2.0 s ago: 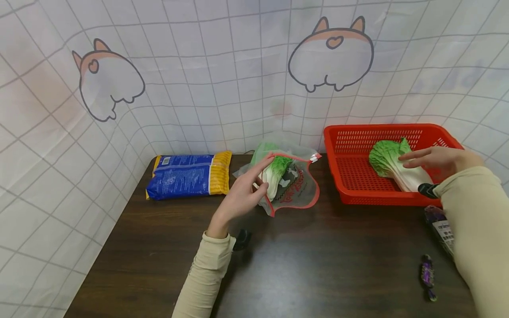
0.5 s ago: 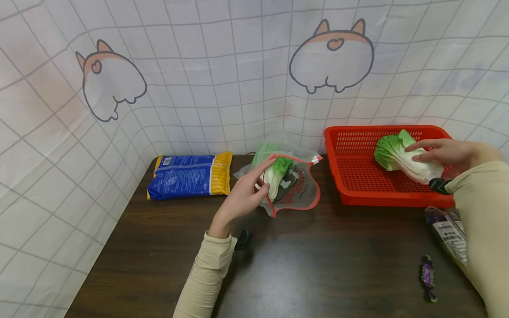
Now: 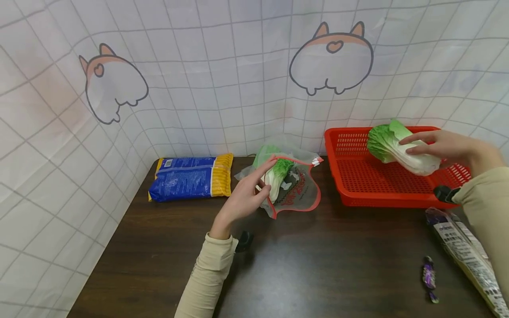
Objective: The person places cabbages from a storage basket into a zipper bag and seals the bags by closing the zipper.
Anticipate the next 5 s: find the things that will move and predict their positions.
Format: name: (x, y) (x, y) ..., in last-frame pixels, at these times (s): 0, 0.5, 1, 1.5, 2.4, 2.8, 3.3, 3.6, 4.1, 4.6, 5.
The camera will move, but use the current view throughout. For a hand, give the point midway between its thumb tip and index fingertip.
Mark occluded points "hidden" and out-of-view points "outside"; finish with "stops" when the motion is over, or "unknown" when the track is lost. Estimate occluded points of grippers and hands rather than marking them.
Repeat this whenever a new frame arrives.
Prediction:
napa cabbage: (402, 148) (379, 147) (362, 151) (351, 151) (314, 176) (300, 200) (301, 199) (299, 197) (294, 191) (297, 180) (294, 175)
clear zipper bag with red seal: (287, 180) (286, 180) (285, 181) (285, 181) (278, 182) (274, 153) (276, 156) (277, 157) (278, 166) stops
left hand: (272, 173) (270, 172) (270, 172) (269, 172) (267, 171) (262, 170) (260, 169) (260, 170) (265, 172) stops
right hand: (394, 149) (376, 155) (361, 161) (351, 167) (331, 193) (323, 208) (313, 202) (305, 200) (299, 187) (291, 183) (288, 179)

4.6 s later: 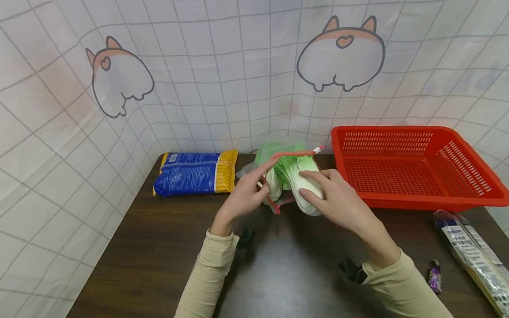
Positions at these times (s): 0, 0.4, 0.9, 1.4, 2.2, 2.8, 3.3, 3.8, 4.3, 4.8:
napa cabbage: (302, 178) (300, 174) (294, 173) (289, 174) (291, 166) (283, 174) (285, 185) (285, 185) (286, 186) (285, 174)
clear zipper bag with red seal: (284, 168) (284, 168) (283, 168) (282, 167) (282, 163) (280, 169) (282, 181) (283, 182) (283, 183) (280, 173)
napa cabbage: (273, 174) (273, 174) (273, 174) (273, 174) (273, 174) (273, 174) (273, 174) (273, 174) (272, 184) (267, 192)
left hand: (272, 171) (272, 171) (271, 171) (272, 172) (274, 171) (267, 165) (267, 166) (270, 169) (269, 170) (255, 164)
right hand: (296, 182) (293, 178) (290, 175) (285, 170) (282, 170) (278, 178) (317, 161) (310, 175) (305, 172) (302, 140)

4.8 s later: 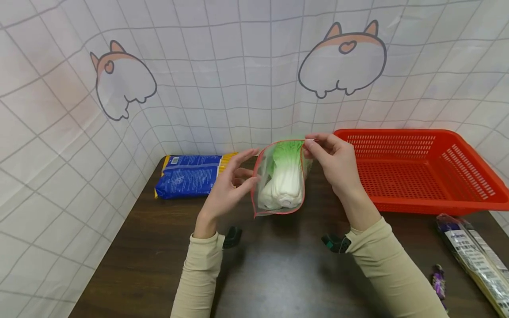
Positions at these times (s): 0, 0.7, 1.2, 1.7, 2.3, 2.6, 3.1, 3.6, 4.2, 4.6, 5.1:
napa cabbage: (286, 177) (289, 167) (290, 160) (294, 173) (300, 172) (303, 178) (301, 173) (302, 178) (296, 179) stops
clear zipper bag with red seal: (282, 176) (287, 166) (288, 161) (287, 170) (290, 169) (292, 177) (292, 171) (292, 174) (287, 175) stops
left hand: (257, 167) (256, 195) (246, 171) (240, 148) (237, 146) (235, 143) (239, 143) (238, 142) (233, 143) (234, 141) (269, 129)
right hand: (303, 142) (299, 123) (314, 122) (328, 133) (346, 132) (353, 138) (355, 138) (355, 136) (349, 144) (349, 144) (342, 144)

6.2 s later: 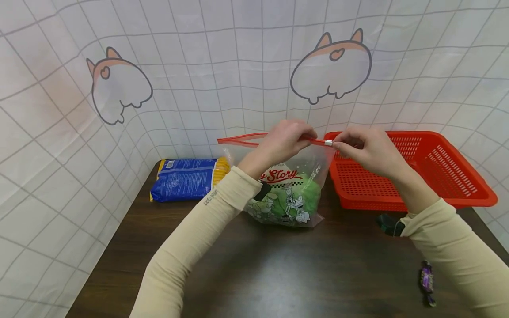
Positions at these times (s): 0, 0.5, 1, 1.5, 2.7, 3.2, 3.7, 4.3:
napa cabbage: (268, 204) (268, 207) (267, 208) (267, 206) (263, 196) (260, 192) (261, 193) hidden
left hand: (312, 143) (326, 148) (326, 151) (318, 151) (292, 149) (280, 148) (266, 148) unknown
right hand: (330, 149) (328, 150) (331, 153) (336, 155) (344, 158) (345, 158) (347, 160) unknown

